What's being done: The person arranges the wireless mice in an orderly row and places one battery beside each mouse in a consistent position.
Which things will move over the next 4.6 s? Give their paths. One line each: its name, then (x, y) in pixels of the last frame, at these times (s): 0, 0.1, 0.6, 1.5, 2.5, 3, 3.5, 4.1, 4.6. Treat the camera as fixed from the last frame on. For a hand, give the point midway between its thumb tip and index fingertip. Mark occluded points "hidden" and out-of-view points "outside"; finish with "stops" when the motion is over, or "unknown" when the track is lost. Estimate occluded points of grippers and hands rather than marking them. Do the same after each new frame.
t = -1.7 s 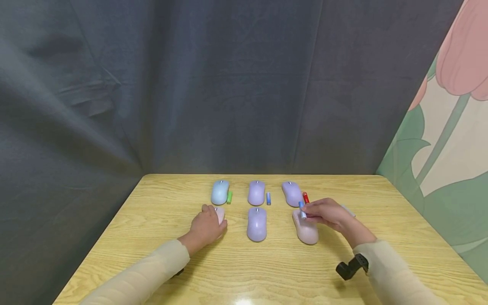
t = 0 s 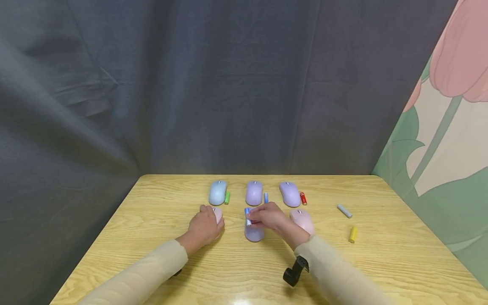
blue and white battery: (248, 217) (244, 216) (232, 221) (228, 224) stops
right hand: (253, 216) (249, 216) (238, 221) (236, 225) (235, 227) (235, 226) (235, 227) (236, 226) (241, 217)

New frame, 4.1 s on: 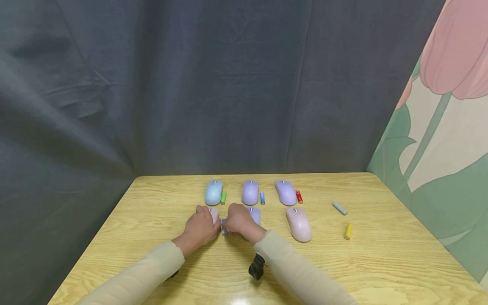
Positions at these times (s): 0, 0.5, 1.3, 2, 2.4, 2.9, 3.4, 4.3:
right hand: (233, 225) (237, 217) (260, 202) (295, 195) (316, 196) (338, 205) (353, 218) (356, 231)

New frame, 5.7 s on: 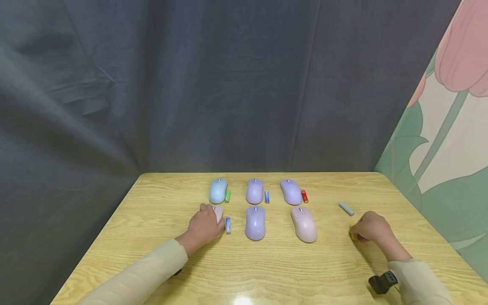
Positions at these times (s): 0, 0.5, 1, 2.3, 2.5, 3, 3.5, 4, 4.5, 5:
yellow battery: (353, 234) (352, 230) (350, 225) (322, 213) (317, 211) (303, 210) (287, 213) (275, 219) (269, 225) (269, 227)
right hand: (362, 234) (362, 232) (357, 226) (328, 212) (323, 211) (309, 211) (292, 213) (281, 218) (275, 224) (276, 226)

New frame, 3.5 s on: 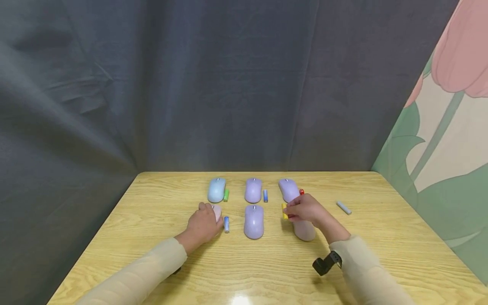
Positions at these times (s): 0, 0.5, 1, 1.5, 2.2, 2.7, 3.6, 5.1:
yellow battery: (285, 212) (273, 218) (268, 224) stops
right hand: (290, 213) (279, 218) (274, 223) (275, 225) (277, 225) (274, 226) (275, 225) (325, 196)

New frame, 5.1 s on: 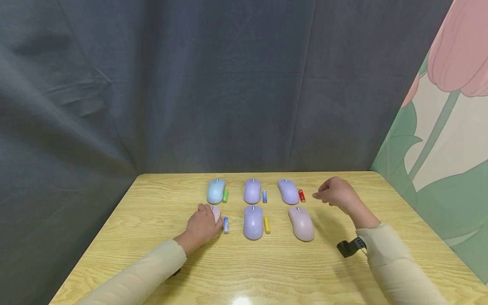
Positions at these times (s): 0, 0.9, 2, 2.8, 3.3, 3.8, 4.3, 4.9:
pale gray-blue battery: (343, 207) (343, 207) (342, 207) (341, 206) (340, 207) (340, 209) (337, 211) (329, 215)
right hand: (323, 196) (347, 197) (349, 205) (347, 208) (346, 209) (344, 209) (341, 211) (334, 215)

